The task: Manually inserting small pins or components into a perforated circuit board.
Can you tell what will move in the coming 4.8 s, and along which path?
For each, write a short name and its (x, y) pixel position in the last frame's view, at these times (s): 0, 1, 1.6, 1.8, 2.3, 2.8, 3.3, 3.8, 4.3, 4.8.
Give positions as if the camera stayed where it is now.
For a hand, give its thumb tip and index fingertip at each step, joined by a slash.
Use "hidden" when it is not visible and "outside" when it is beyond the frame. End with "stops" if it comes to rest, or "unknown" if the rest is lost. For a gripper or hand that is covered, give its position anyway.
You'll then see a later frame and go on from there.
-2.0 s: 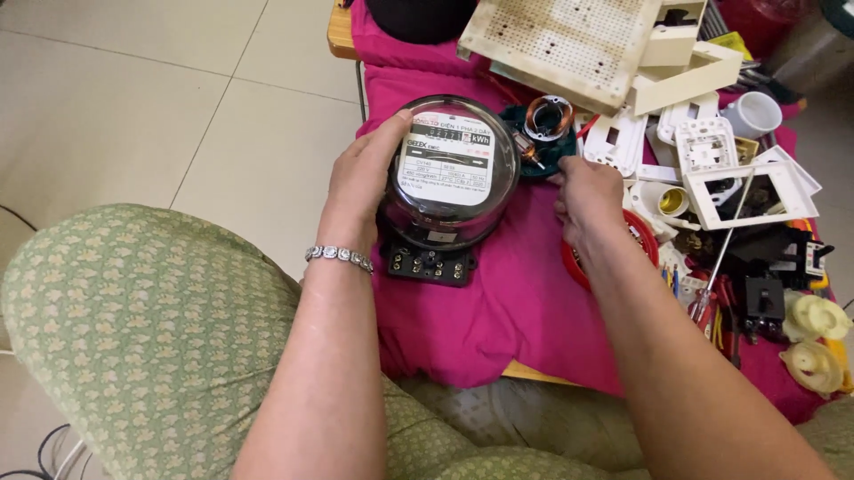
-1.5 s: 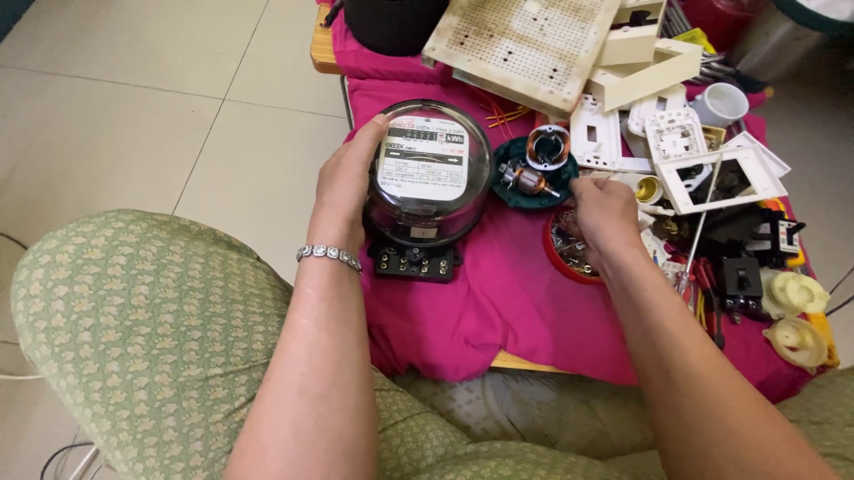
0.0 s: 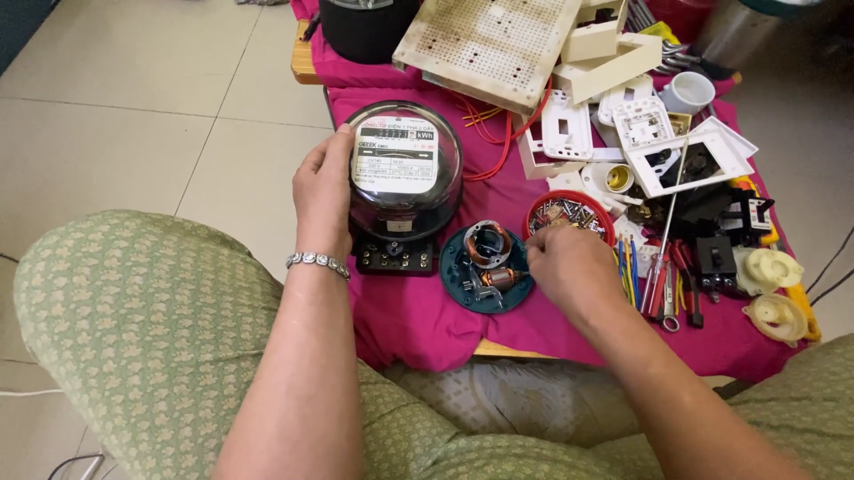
electric meter with clear dome: (402, 179) (399, 170) (385, 133) (376, 115) (368, 90) (371, 113) stops
teal round lid with motor parts: (486, 268) (481, 257) (481, 257) (481, 257) (481, 257) (481, 257) (481, 257) (495, 275) (485, 200) (464, 171)
stained white perforated board: (488, 40) (488, 40) (488, 40) (488, 40) (488, 40) (488, 40) (488, 40) (488, 40) (488, 40) (495, 22)
left hand: (353, 127)/(346, 137) (308, 120)/(340, 142) (293, 97)/(316, 87) (293, 85)/(313, 75) (289, 69)/(327, 64) (287, 70)/(270, 75) (455, 186)/(439, 202) (459, 246)/(457, 246) (437, 202)/(440, 206) (431, 195)/(433, 199)
right hand: (534, 253)/(529, 254) (448, 122)/(458, 157) (381, 79)/(431, 114) (371, 55)/(415, 88) (366, 60)/(412, 65) (445, 104)/(456, 110) (550, 223)/(541, 218) (546, 265)/(541, 260) (533, 194)/(528, 184) (516, 88)/(516, 105)

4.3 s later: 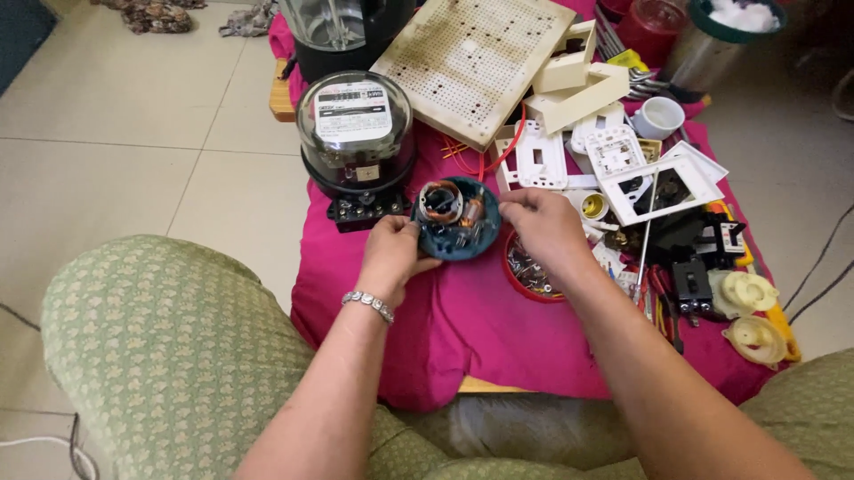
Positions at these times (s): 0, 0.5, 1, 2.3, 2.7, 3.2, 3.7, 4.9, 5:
teal round lid with motor parts: (456, 219) (439, 193) (437, 187) (443, 185) (443, 182) (431, 181) stops
stained white perforated board: (472, 61) (465, 56) (464, 49) (575, 195) (561, 214) (535, 221) (532, 226) (528, 234) (527, 234)
left hand: (412, 222)/(416, 226) (407, 216)/(410, 219) (411, 211)/(412, 214) (433, 214)/(429, 209) (429, 210)/(416, 205) (463, 239)/(447, 228) (469, 239)/(467, 232) (471, 209)/(478, 215) (473, 209)/(478, 211)
right hand: (501, 212)/(497, 203) (481, 114)/(484, 130) (489, 93)/(494, 117) (651, 283)/(643, 299) (643, 302)/(631, 314) (618, 310)/(613, 319) (750, 219)/(756, 202) (661, 121)/(661, 118) (662, 121)/(655, 120)

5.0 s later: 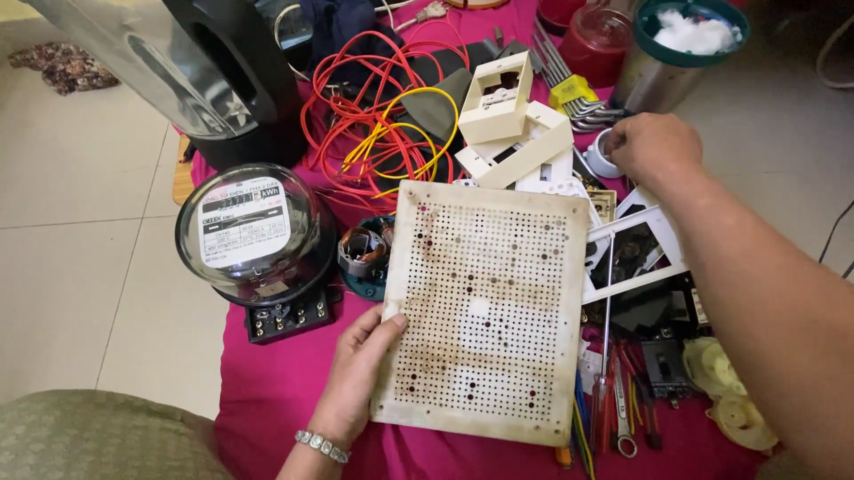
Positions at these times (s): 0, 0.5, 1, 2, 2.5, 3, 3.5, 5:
left hand: (399, 322)/(412, 310) (402, 298)/(418, 308) stops

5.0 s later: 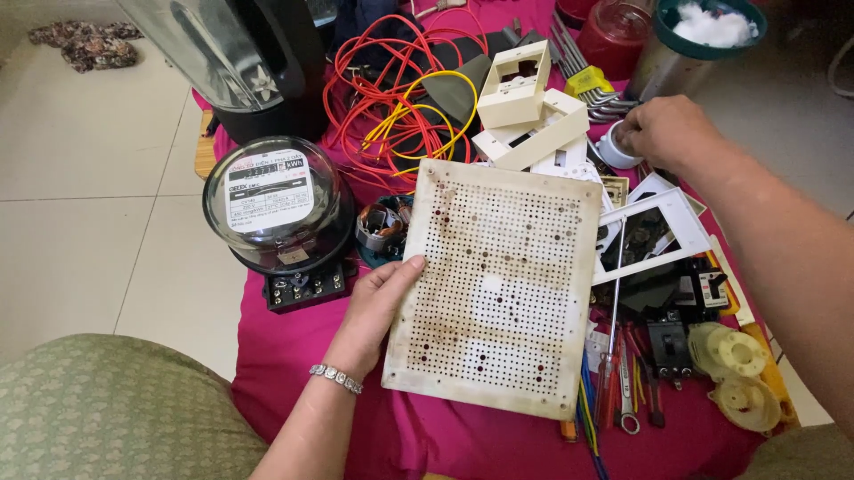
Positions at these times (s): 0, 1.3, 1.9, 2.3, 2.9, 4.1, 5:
stained white perforated board: (494, 287) (483, 326) (491, 426) (494, 434) stops
small dirty cotton wad: hidden (670, 181) (513, 281) hidden hidden hidden (514, 288)
left hand: (414, 264)/(427, 273) (392, 304)/(412, 305) (443, 363)/(443, 344) (461, 400)/(448, 346) (457, 395)/(442, 338) (453, 397)/(438, 342) (450, 398)/(434, 342)
right hand: (629, 142)/(628, 136) (687, 185)/(679, 177) (521, 301)/(525, 287) (487, 293)/(480, 289) (475, 283)/(480, 277) (469, 303)/(471, 294) (520, 295)/(529, 291)

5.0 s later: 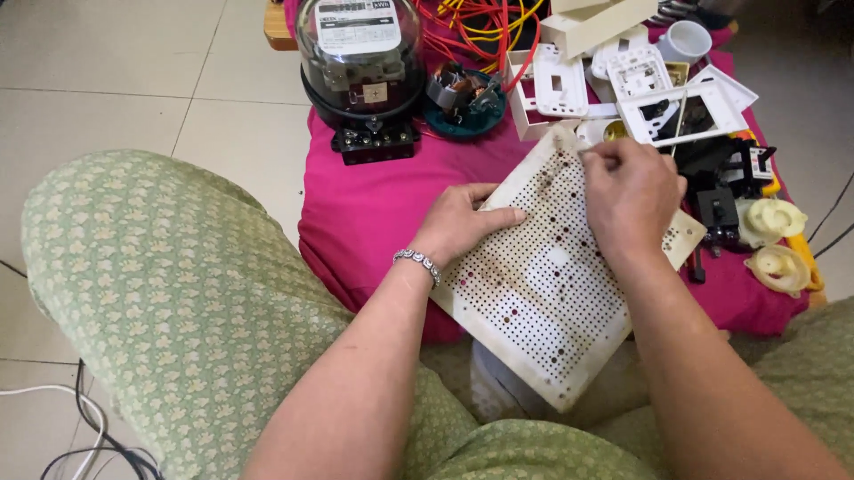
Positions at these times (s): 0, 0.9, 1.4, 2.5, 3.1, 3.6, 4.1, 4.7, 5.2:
small dirty cotton wad: (582, 155) (570, 131) (516, 153) hidden hidden hidden hidden hidden hidden
left hand: (527, 224)/(505, 195) (528, 219)/(505, 191) (530, 219)/(507, 191) (528, 216)/(506, 188) (526, 221)/(504, 195) (504, 237)/(483, 176) (504, 232)/(489, 200) stops
right hand: (588, 159)/(594, 159) (581, 137)/(585, 139) (525, 151)/(524, 148) (541, 153)/(543, 148) (515, 170)/(515, 171) (536, 167)/(536, 161) (504, 178)/(502, 173) (536, 167)/(536, 161) (516, 193)/(512, 188)

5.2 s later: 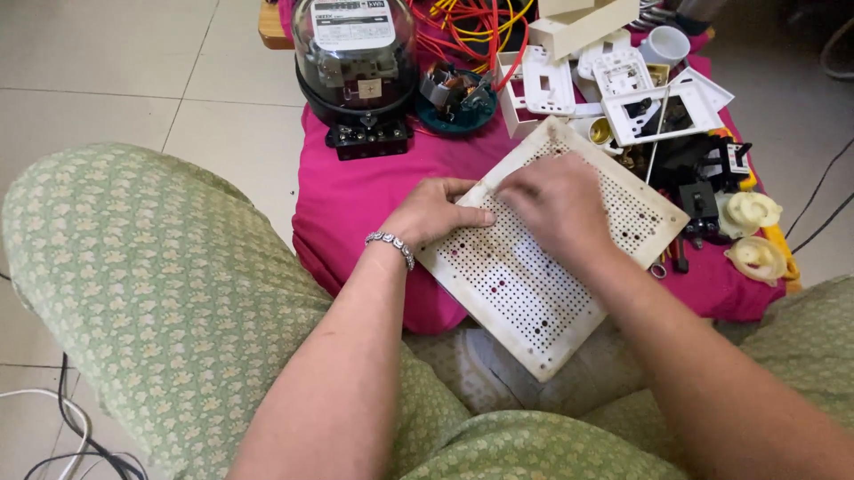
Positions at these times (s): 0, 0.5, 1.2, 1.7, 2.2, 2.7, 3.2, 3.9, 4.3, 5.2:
stained white perforated board: (546, 247) (545, 247) (549, 247) (539, 228) (531, 202) (558, 193) (546, 207) (538, 215) (533, 212) (522, 214)
small dirty cotton wad: hidden (569, 164) (620, 161) (660, 158) (666, 147) (654, 121) (608, 100) hidden hidden hidden
left hand: (493, 225)/(478, 193) (494, 226)/(478, 193) (497, 225)/(480, 192) (481, 190)/(488, 189) (461, 175)/(469, 173) (489, 228)/(491, 182) (477, 153)/(457, 121) (469, 156)/(465, 125) (466, 157)/(451, 125) (462, 160)/(448, 130)
right hand: (505, 187)/(501, 183) (574, 171)/(579, 166) (549, 163)/(547, 161) (672, 162)/(672, 163) (687, 146)/(679, 140) (666, 127)/(657, 115) (618, 92)/(623, 79) (557, 91)/(560, 95) (546, 92)/(554, 93) (505, 95)/(512, 94)

